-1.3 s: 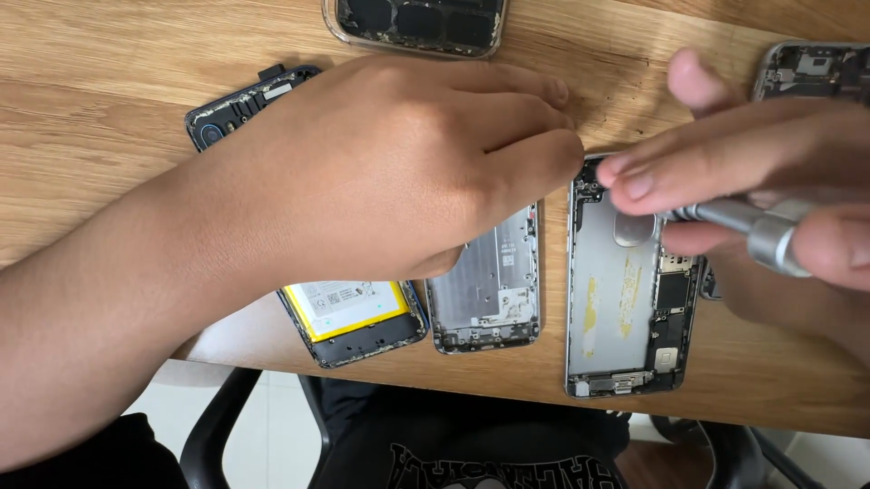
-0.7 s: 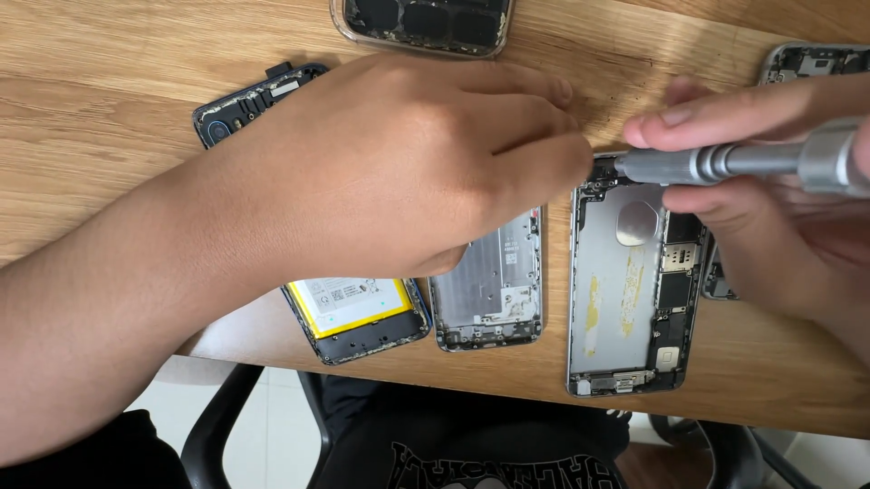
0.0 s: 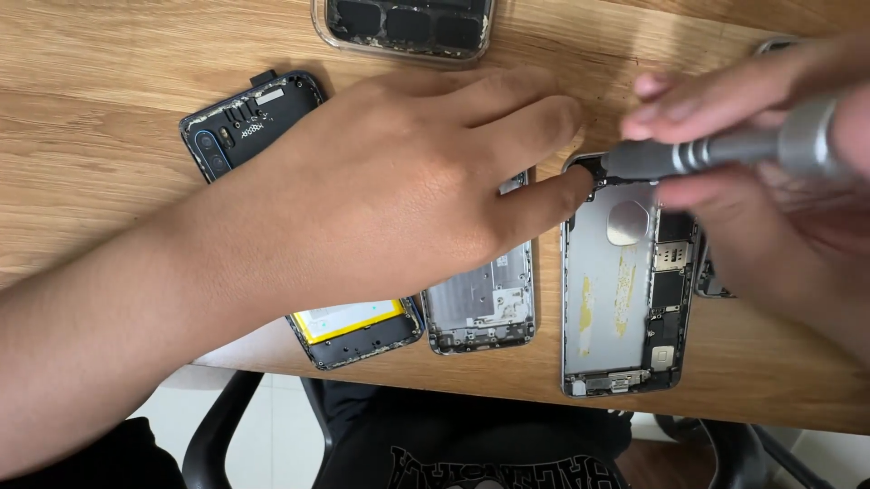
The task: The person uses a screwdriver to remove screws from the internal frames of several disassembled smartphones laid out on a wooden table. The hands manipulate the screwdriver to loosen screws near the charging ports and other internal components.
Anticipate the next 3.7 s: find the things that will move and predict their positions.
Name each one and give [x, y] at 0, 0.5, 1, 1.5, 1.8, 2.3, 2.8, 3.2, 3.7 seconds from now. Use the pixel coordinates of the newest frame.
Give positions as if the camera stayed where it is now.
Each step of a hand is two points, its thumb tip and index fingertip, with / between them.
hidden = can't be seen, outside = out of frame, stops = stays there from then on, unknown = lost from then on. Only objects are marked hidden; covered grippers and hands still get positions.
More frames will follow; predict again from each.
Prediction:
gray metal precision screwdriver: [707, 153] [698, 171] [695, 158] [726, 164] [754, 154] [814, 214] [790, 231] stops
left hand: [559, 178]/[551, 170] [554, 190]/[577, 169] [531, 219]/[533, 182] [546, 238]/[541, 192] [555, 241]/[548, 197] [591, 231]/[579, 191] [607, 227]/[597, 208] [591, 211]/[603, 210] [590, 208]/[602, 216]
right hand: [669, 233]/[734, 131] [695, 133]/[641, 113] [630, 225]/[666, 130] [675, 181]/[642, 156] [704, 189]/[689, 138] [756, 244]/[757, 190] [735, 217]/[678, 192] [733, 256]/[710, 194] [719, 247]/[728, 246]

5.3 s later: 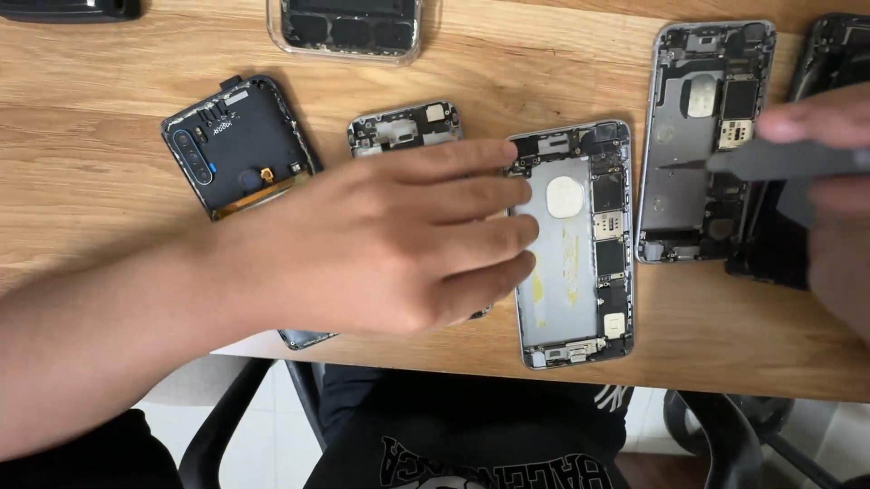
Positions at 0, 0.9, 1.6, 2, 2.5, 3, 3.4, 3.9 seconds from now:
gray metal precision screwdriver: [822, 159] [763, 140] [783, 129] [729, 124] [729, 121] [712, 123] [719, 132] [701, 130]
left hand: [525, 262]/[508, 261] [505, 255]/[496, 261] [503, 257]/[501, 258] [507, 254]/[499, 253] [507, 253]/[496, 253] [511, 252]/[497, 253] [512, 252]/[495, 253] [508, 254]/[491, 259]
right hand: [824, 216]/[782, 159] [718, 140]/[695, 136] [743, 117]/[731, 110] [693, 112]/[675, 103] [696, 120]/[664, 110] [657, 164]/[693, 97] [789, 165]/[720, 88] [686, 202]/[717, 86]

